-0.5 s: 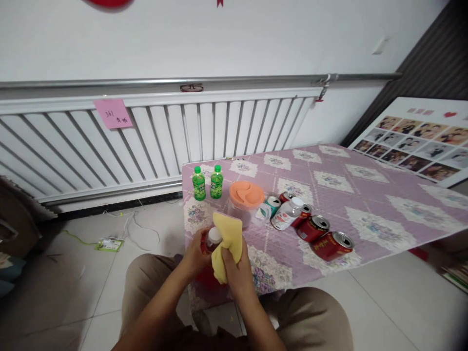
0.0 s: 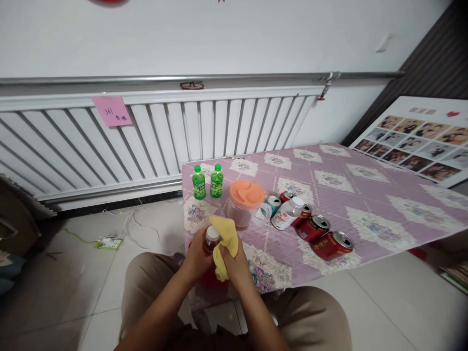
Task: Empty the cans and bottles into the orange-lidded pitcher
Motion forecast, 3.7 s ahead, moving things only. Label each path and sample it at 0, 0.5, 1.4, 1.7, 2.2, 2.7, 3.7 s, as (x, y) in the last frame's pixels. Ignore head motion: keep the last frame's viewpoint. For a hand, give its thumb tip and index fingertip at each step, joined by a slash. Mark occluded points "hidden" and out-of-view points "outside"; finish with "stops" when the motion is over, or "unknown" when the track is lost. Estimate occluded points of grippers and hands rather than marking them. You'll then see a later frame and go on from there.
yellow cleaning cloth: (225, 246) (214, 244) (230, 246) (229, 246) (243, 259) (260, 274) (271, 280)

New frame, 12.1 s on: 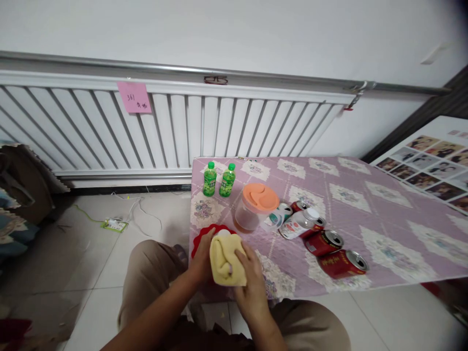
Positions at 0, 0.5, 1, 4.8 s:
yellow cleaning cloth: (227, 259) (235, 271) (229, 271) (223, 260)
left hand: (225, 257)/(218, 232) (225, 260)/(216, 225) (226, 254)/(219, 227) (222, 245)/(217, 226)
right hand: (237, 272)/(235, 252) (246, 283)/(236, 265) (243, 282)/(232, 264) (235, 275)/(225, 254)

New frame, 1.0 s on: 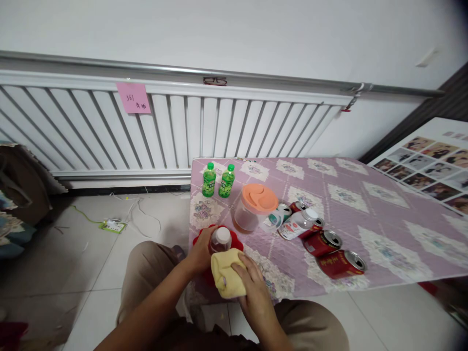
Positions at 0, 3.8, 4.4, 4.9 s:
yellow cleaning cloth: (229, 272) (223, 261) stops
left hand: (225, 255)/(218, 228) (221, 246)/(216, 227) stops
right hand: (242, 283)/(231, 265) (234, 276)/(225, 255) stops

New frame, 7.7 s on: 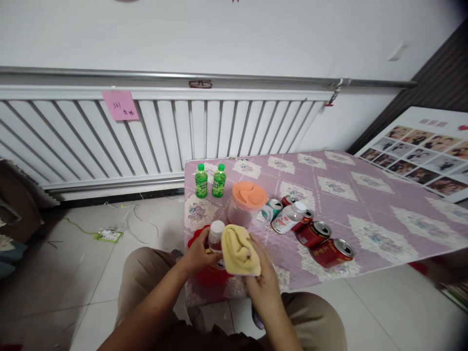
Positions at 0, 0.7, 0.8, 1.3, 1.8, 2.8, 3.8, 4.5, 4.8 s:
yellow cleaning cloth: (240, 251) (242, 262) (240, 263) (237, 274) (237, 270) (243, 263) (253, 267) (260, 266) (260, 266)
clear bottle with white cap and yellow-print label: (216, 243) (216, 239) (216, 241) (221, 248) (216, 251) (196, 231) (212, 242) (239, 259) (258, 263)
left hand: (223, 255)/(219, 229) (220, 246)/(210, 223) (223, 249)/(211, 224) (219, 257)/(222, 226) (217, 262)/(219, 232) (200, 234)/(191, 214) (216, 249)/(209, 228) (239, 275)/(234, 240) (250, 282)/(241, 236)
right hand: (245, 263)/(245, 240) (243, 255)/(240, 245) (243, 256)/(239, 246) (237, 261)/(231, 254) (234, 260)/(232, 248) (244, 277)/(246, 254) (259, 252)/(256, 246) (231, 285)/(236, 246) (243, 283)/(248, 253)

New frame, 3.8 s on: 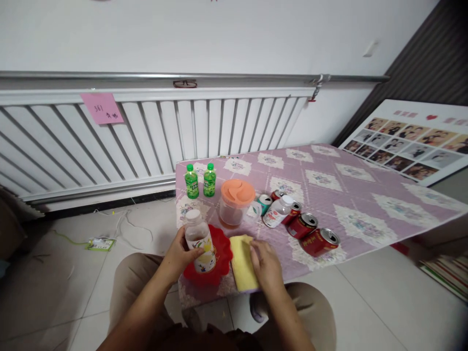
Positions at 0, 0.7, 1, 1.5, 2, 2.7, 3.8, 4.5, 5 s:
clear bottle with white cap and yellow-print label: (199, 242) (225, 256) (244, 258) (274, 245) (292, 238) (293, 229) stops
left hand: (205, 248)/(198, 228) (228, 272)/(223, 238) (239, 277)/(230, 233) (232, 267)/(230, 251) (230, 264)/(227, 251) (230, 262)/(227, 250) (205, 206)/(203, 198) (216, 169)/(214, 162) (203, 175)/(202, 164)
right hand: (249, 247)/(246, 242) (221, 282)/(225, 243) (233, 279)/(237, 249) unknown

